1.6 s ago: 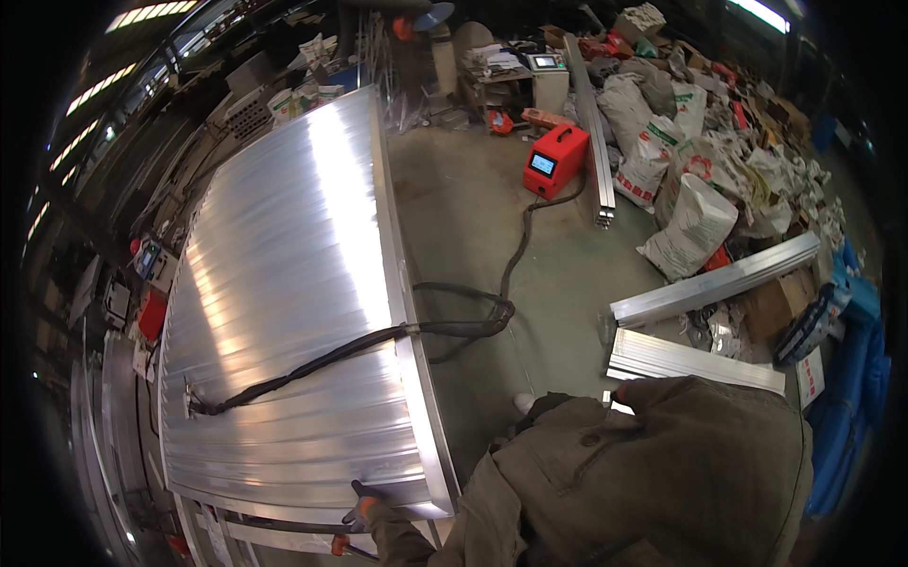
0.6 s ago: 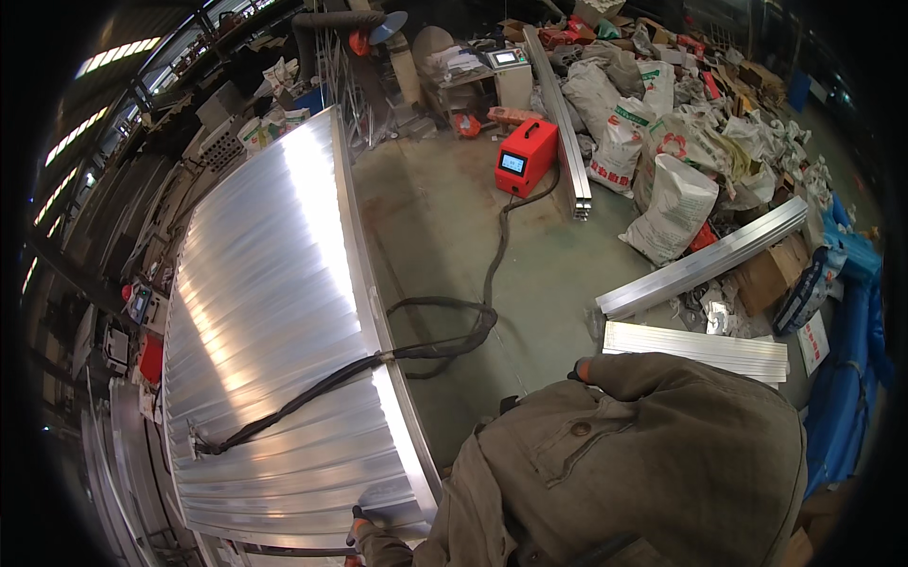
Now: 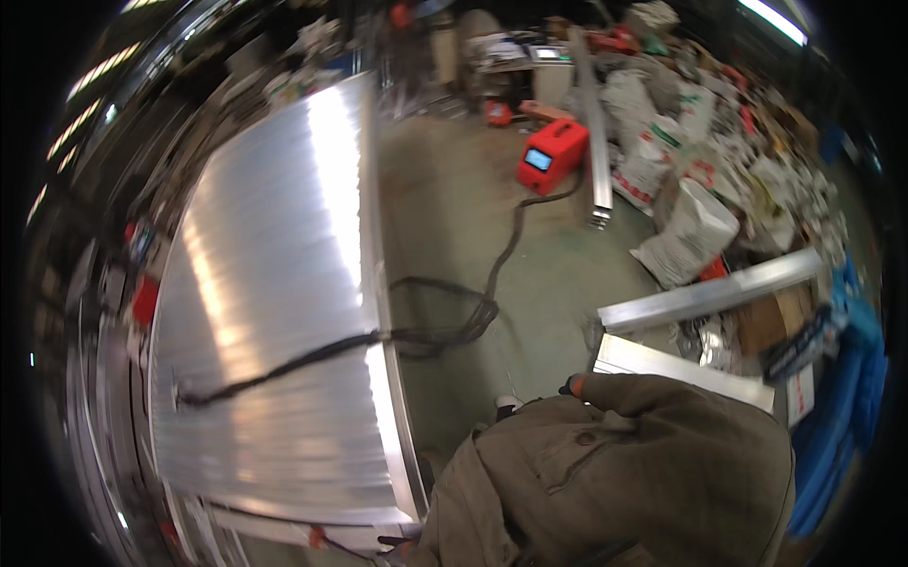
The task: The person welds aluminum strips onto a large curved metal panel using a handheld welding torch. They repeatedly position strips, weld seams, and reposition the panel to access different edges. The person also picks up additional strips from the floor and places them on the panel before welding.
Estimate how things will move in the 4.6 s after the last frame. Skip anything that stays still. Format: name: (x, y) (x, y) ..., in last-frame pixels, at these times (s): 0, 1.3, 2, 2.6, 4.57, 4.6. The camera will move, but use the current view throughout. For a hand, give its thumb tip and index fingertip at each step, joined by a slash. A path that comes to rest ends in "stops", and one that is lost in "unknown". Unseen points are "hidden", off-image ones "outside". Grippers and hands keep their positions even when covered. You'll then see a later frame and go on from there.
left hand: (374, 505)/(362, 517) (604, 501)/(610, 497) outside outside outside outside
right hand: (563, 399)/(560, 395) (489, 423)/(481, 423) (481, 525)/(476, 517) outside outside outside

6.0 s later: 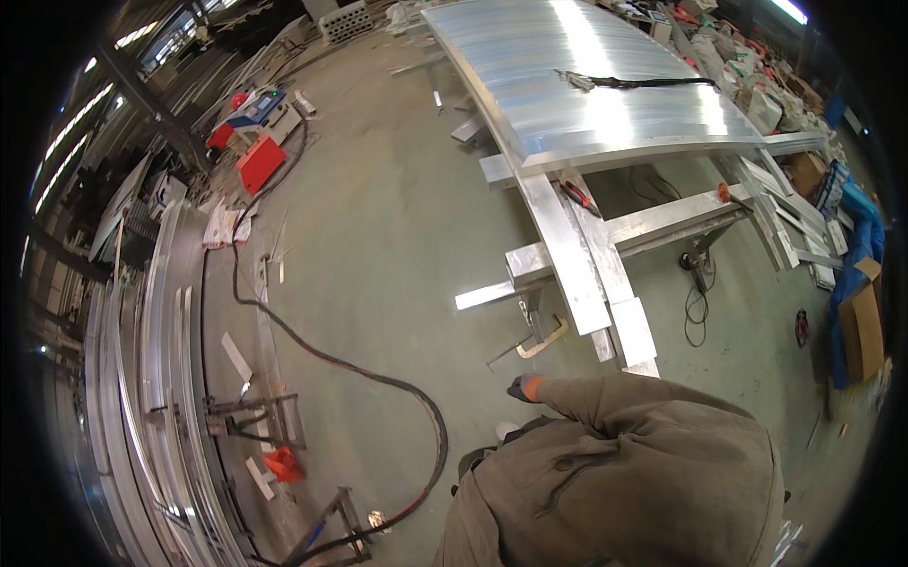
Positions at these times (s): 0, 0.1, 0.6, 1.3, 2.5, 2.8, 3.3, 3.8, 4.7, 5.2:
handheld welding torch with black cable: (579, 81) (579, 81) (579, 81) (579, 81) (603, 127) (600, 139) (597, 113) outside (393, 40) (397, 29)
left hand: (435, 488)/(439, 495) (422, 475)/(427, 483) (350, 378)/(352, 389) (364, 281)/(364, 290) (440, 93)/(434, 95) (451, 90)/(441, 98) (452, 97)/(442, 105) (470, 98)/(458, 109) (386, 34)/(394, 39) (397, 25)/(402, 30)
right hand: (506, 391)/(512, 389) (486, 378)/(493, 377) (472, 296)/(480, 302) (561, 111)/(560, 123) (639, 111)/(640, 125) (641, 122)/(642, 136) (631, 100)/(633, 109) outside (424, 26)/(424, 31) (419, 21)/(418, 25)

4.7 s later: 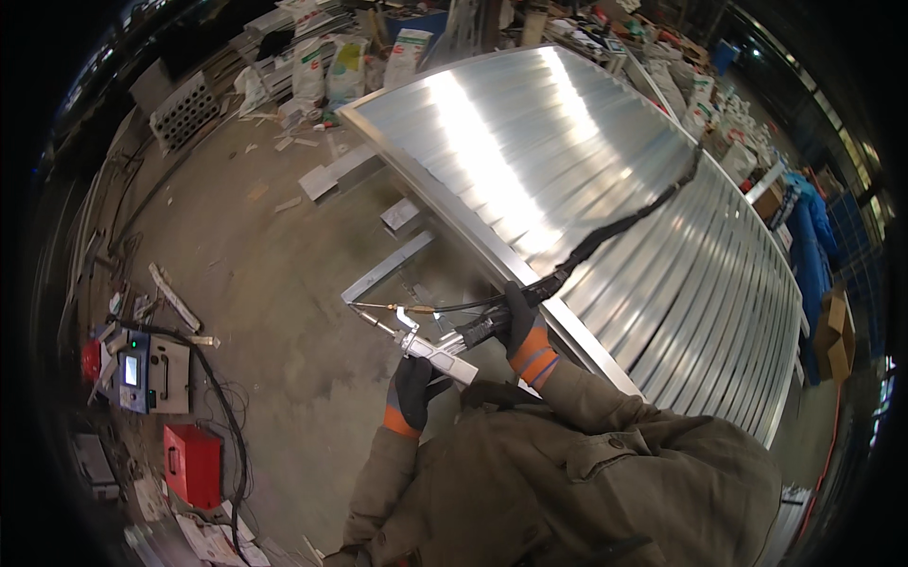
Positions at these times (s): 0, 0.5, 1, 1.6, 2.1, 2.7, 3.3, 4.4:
handheld welding torch with black cable: (434, 354) (386, 257) (381, 189) (383, 172) (373, 151) (416, 127) (420, 137) (418, 139)
left hand: (421, 357)/(429, 342) (379, 248)/(396, 256) (369, 183)/(378, 197) (384, 164)/(387, 185) (381, 151)/(384, 161) (367, 156)/(372, 164) (370, 123)/(340, 136) (371, 128)/(346, 128)
right hand: (511, 286)/(507, 295) (453, 230)/(455, 249) (435, 193)/(438, 169) (401, 187)/(398, 173) (393, 166)/(390, 145) (421, 144)/(434, 130) (422, 151)/(436, 141) (396, 112)/(394, 106)

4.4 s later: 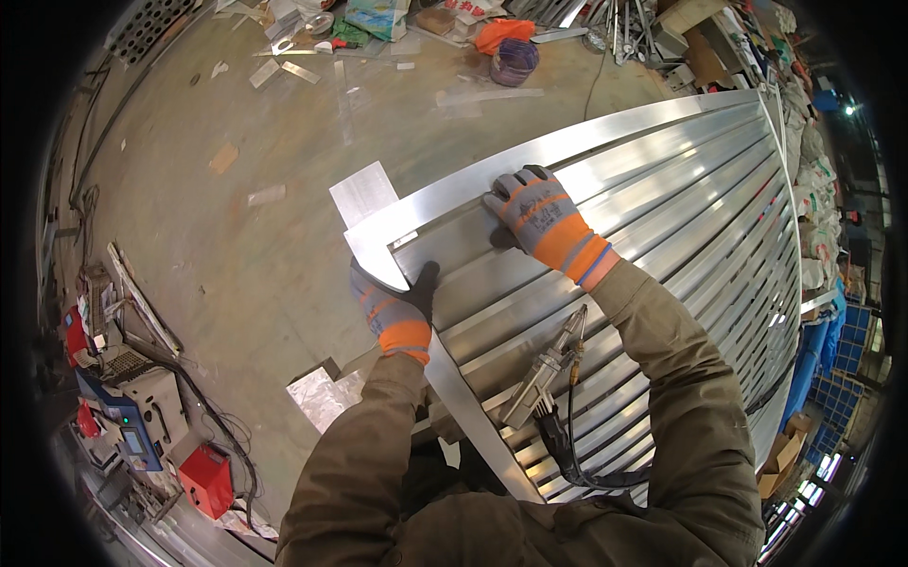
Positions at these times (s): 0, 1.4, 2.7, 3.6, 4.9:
long aluminum slat: (585, 176) (573, 178) (567, 178) (553, 191) (544, 200)
right hand: (500, 232)/(495, 203) (503, 227)/(482, 194) (501, 228)/(483, 184) (405, 227)/(424, 191) (392, 243)/(408, 198)

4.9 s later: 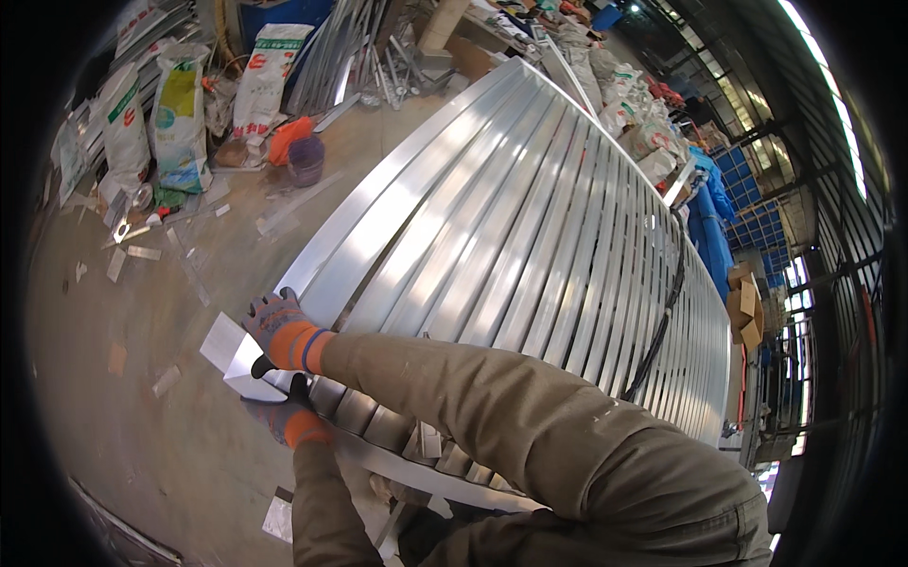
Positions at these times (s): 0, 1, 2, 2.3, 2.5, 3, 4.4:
handheld welding torch with black cable: (430, 439) (430, 439) (428, 418) (429, 414) (430, 414) (362, 395) (257, 338)
left hand: (295, 374)/(251, 384) (265, 379)/(251, 381) (303, 369)/(249, 383) stops
right hand: (265, 371)/(258, 330) (248, 355)/(246, 327) (457, 450)/(458, 415) (455, 438)/(456, 391) (457, 435)/(457, 389) (410, 388)/(390, 355) (287, 351)/(284, 318)

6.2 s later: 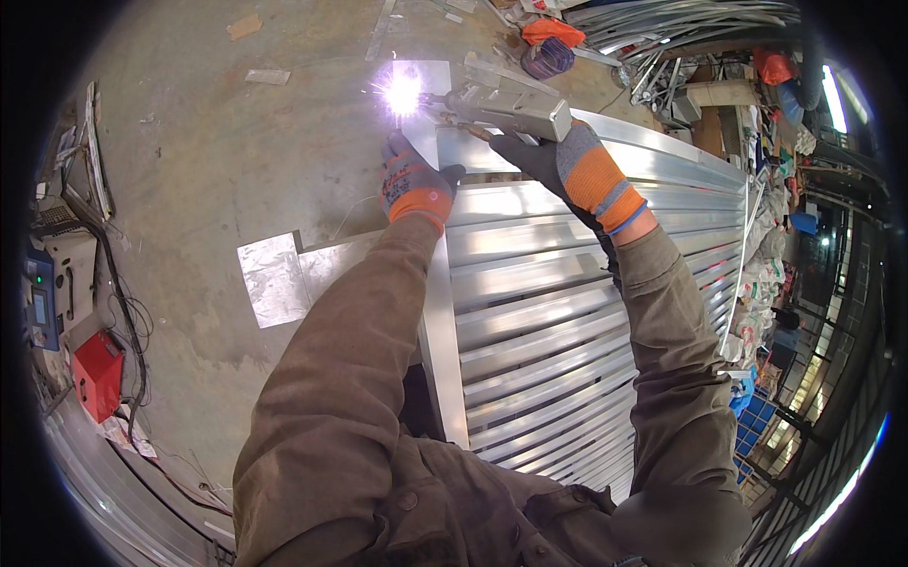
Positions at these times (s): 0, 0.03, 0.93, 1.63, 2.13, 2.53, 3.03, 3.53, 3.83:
handheld welding torch with black cable: (504, 108) (504, 108) (511, 109) (515, 112) (519, 117) (521, 118) (524, 119) (529, 122) (533, 125)
right hand: (495, 147)/(504, 124) (495, 148)/(505, 124) (507, 150)/(515, 131) (508, 153)/(516, 133) (514, 158)/(527, 143) (515, 160)/(524, 139) (518, 160)/(527, 145) (524, 167)/(535, 150) (531, 168)/(540, 150)

